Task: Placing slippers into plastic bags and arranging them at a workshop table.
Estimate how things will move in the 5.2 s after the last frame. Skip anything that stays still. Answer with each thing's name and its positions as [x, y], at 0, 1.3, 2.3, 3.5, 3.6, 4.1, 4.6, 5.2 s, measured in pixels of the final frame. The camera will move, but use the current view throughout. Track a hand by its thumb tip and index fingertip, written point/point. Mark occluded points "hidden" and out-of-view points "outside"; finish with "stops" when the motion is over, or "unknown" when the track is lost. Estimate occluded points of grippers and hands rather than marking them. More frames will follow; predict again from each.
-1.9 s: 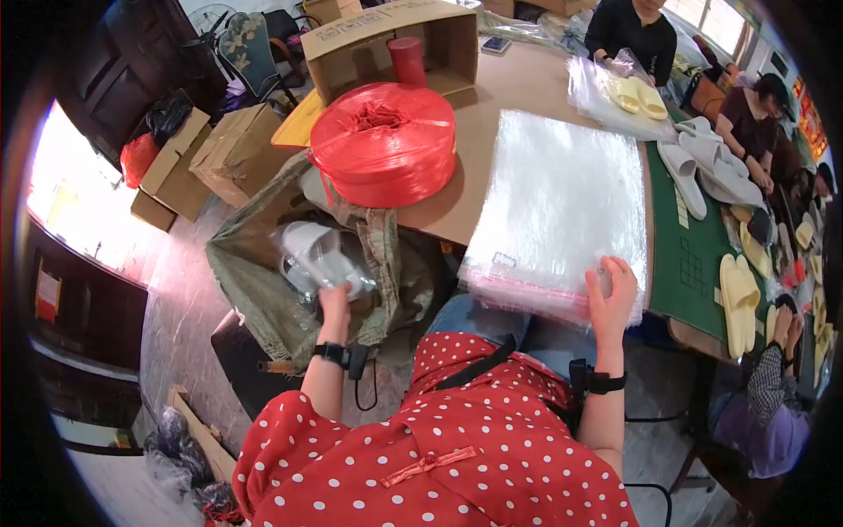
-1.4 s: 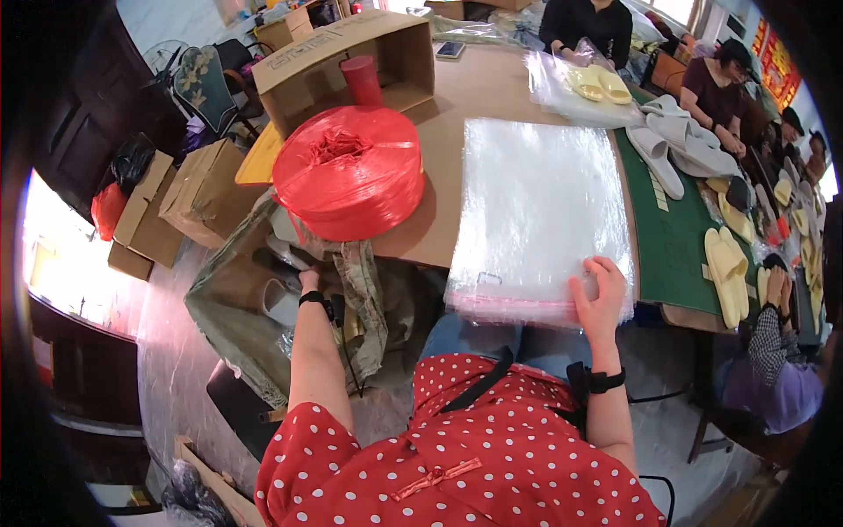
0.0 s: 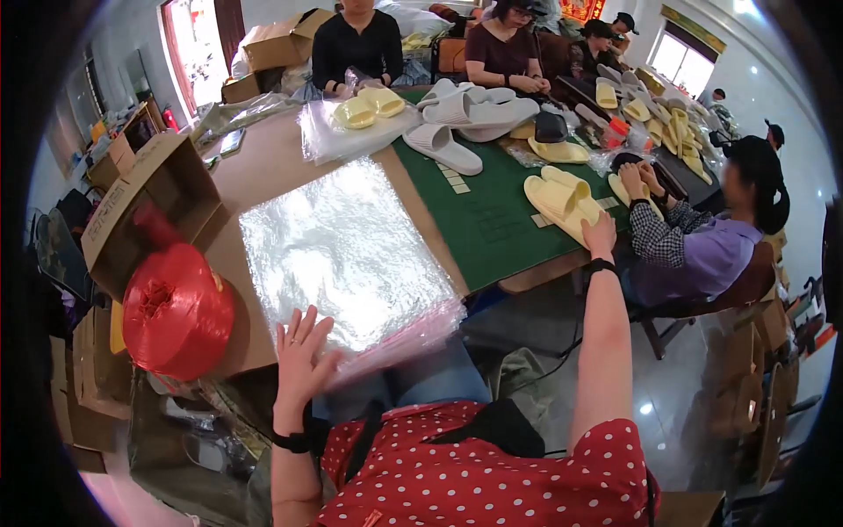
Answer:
pair of yellow slippers: [564, 203] [474, 228] [401, 360] [339, 255] [339, 252] [328, 275] stops
left hand: [336, 354]/[329, 323] [342, 349]/[332, 317] [323, 306]/[323, 293] [345, 354]/[357, 324] [331, 352]/[342, 322] [279, 351]/[264, 326] [287, 368]/[277, 339] [287, 381]/[291, 362]
right hand: [583, 221]/[599, 210] [479, 228]/[494, 227] [440, 358]/[438, 347] [343, 254]/[351, 253] [338, 248]/[346, 245] [373, 374]/[367, 360] [435, 304]/[426, 283] [438, 329]/[420, 322]

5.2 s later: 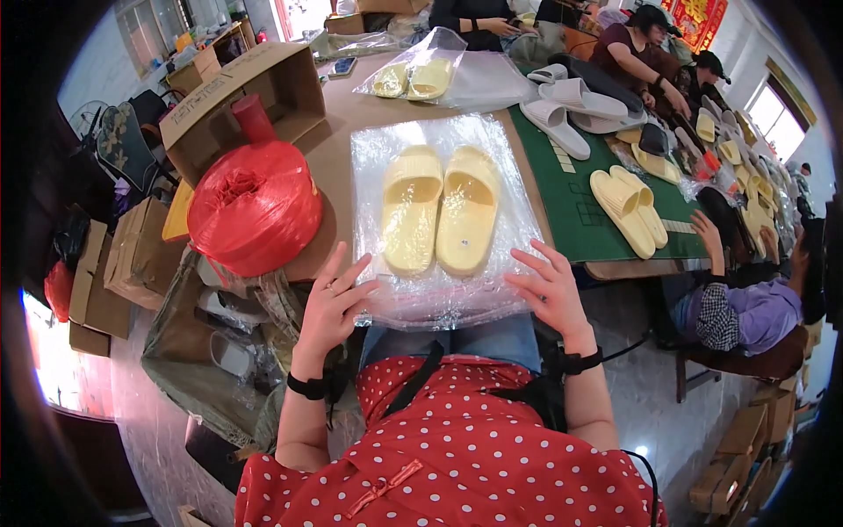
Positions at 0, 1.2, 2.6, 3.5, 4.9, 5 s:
pair of yellow slippers: [440, 209] [440, 209] [444, 195] [447, 203] [450, 184] [448, 187]
clear plastic bag: [443, 220] [444, 209] [445, 202] [445, 205] [444, 185] [443, 188]
left hand: [360, 299]/[373, 281] [373, 241]/[378, 263] [420, 266]/[416, 235] [421, 248]/[391, 218] [432, 277]/[422, 240] [434, 278]/[423, 242]
right hand: [524, 289]/[512, 276] [513, 234]/[526, 213] [419, 279]/[422, 241] [477, 252]/[498, 225] [482, 260]/[499, 235] [478, 263]/[494, 240]

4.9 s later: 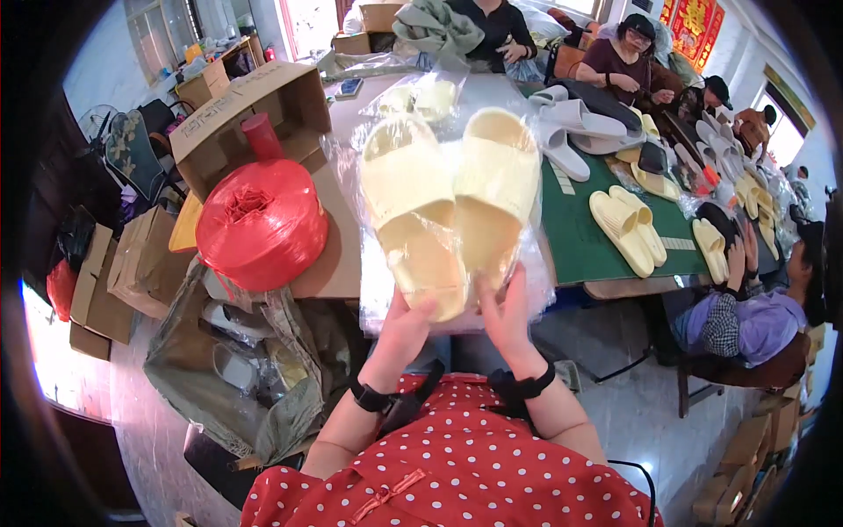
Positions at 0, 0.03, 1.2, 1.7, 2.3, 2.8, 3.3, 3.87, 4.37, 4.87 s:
pair of yellow slippers: [450, 208] [448, 211] [214, 360] [236, 319] hidden hidden hidden hidden hidden hidden
clear plastic bag: [445, 208] [444, 211] [215, 360] [237, 319] hidden hidden hidden hidden hidden hidden
left hand: [432, 298]/[423, 262] [435, 299]/[424, 264] [239, 381]/[224, 382] [262, 330]/[249, 337] [328, 430]/[324, 413] [350, 356]/[352, 343] [276, 330]/[285, 330] [293, 341]/[304, 340] [288, 313]/[300, 312] [277, 311]/[290, 308]
right hand: [481, 282]/[498, 258] [477, 285]/[493, 262] [494, 281]/[502, 257] [487, 281]/[496, 259] [495, 286]/[507, 267] [465, 282]/[482, 266] [633, 339]/[639, 339] [586, 377]/[586, 383] [625, 290]/[626, 287] [588, 283]/[590, 281]

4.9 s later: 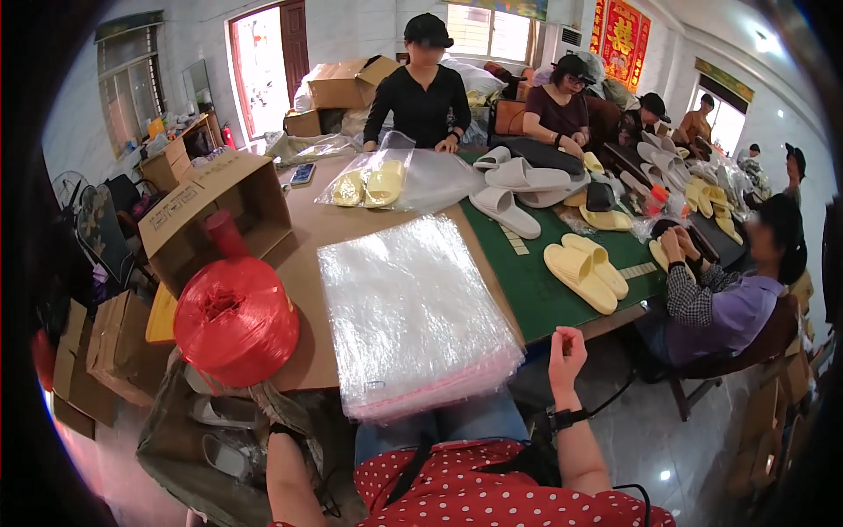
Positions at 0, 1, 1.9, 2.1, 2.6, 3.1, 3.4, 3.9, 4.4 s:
pair of yellow slippers: [585, 271] [585, 271] [585, 271] [585, 267] [546, 288] [530, 294] [529, 293] [549, 277] [421, 330]
left hand: [261, 399]/[273, 395] [306, 449]/[291, 427] [252, 430]/[245, 425] [363, 419]/[355, 386] [403, 380]/[398, 349] [411, 379]/[402, 349] unknown
right hand: [557, 332]/[558, 330] [549, 332]/[549, 326] [583, 297]/[588, 287] [592, 281]/[607, 270] [542, 303]/[561, 295] [529, 296]/[540, 292] [527, 292]/[539, 292] [555, 283]/[562, 293] [418, 330]/[432, 325]

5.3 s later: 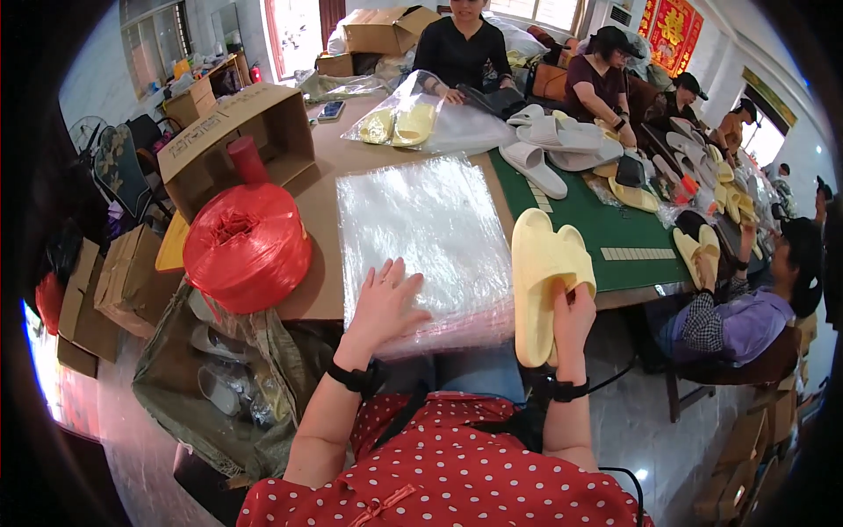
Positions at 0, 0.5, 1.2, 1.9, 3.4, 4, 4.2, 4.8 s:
pair of yellow slippers: [549, 279] [558, 295] [469, 330] [479, 332] [467, 302] [442, 268] [433, 259] [418, 229]
clear plastic bag: [424, 250] [428, 250] [422, 230] [422, 242] [412, 240] [436, 248] [438, 249] [425, 249]
left hand: [427, 319]/[420, 276] [433, 320]/[434, 295] [424, 289]/[423, 284] [417, 271]/[424, 261] [452, 311]/[449, 249] [458, 311]/[470, 284] [462, 329]/[485, 303] [375, 313]/[371, 279]
right hand: [558, 280]/[564, 292] [565, 300]/[568, 302] [486, 342]/[493, 324] [482, 337]/[499, 338] [465, 303]/[478, 308] [443, 293]/[441, 277] [429, 277]/[425, 262] [407, 241]/[422, 223]

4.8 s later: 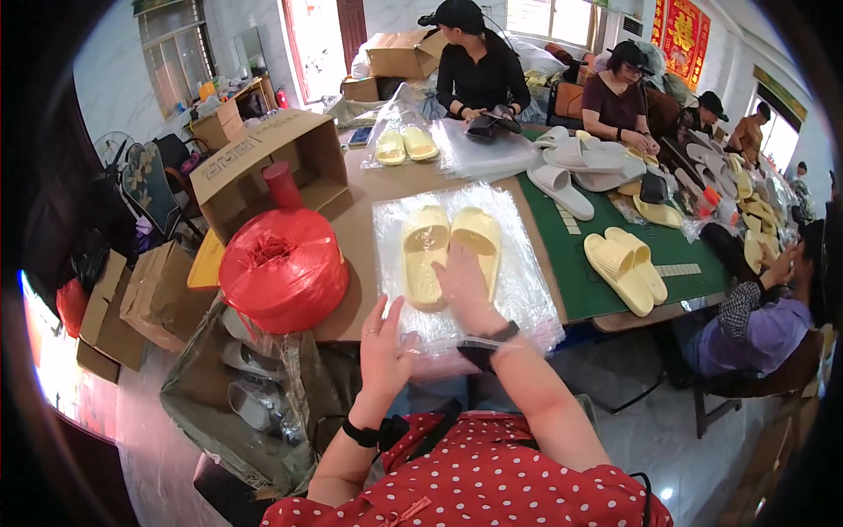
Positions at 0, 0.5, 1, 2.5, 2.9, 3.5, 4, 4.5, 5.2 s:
clear plastic bag: [457, 273] [458, 276] [454, 274] [457, 274] [460, 262] [457, 263] [457, 266] [462, 255] [452, 241]
left hand: [409, 334]/[406, 301] [370, 349]/[377, 320] [398, 324]/[386, 334] [393, 330]/[391, 316] [442, 311]/[441, 279] [442, 312]/[402, 279] [440, 307]/[406, 281] [450, 293]/[419, 259] [422, 309]/[405, 274]
right hand: [439, 264]/[453, 246] [529, 332]/[522, 338] [519, 309]/[527, 317] [546, 298]/[547, 286] [462, 303]/[462, 276] [478, 310]/[497, 276] [486, 304]/[492, 279] [490, 302]/[494, 278] [497, 300]/[548, 262]

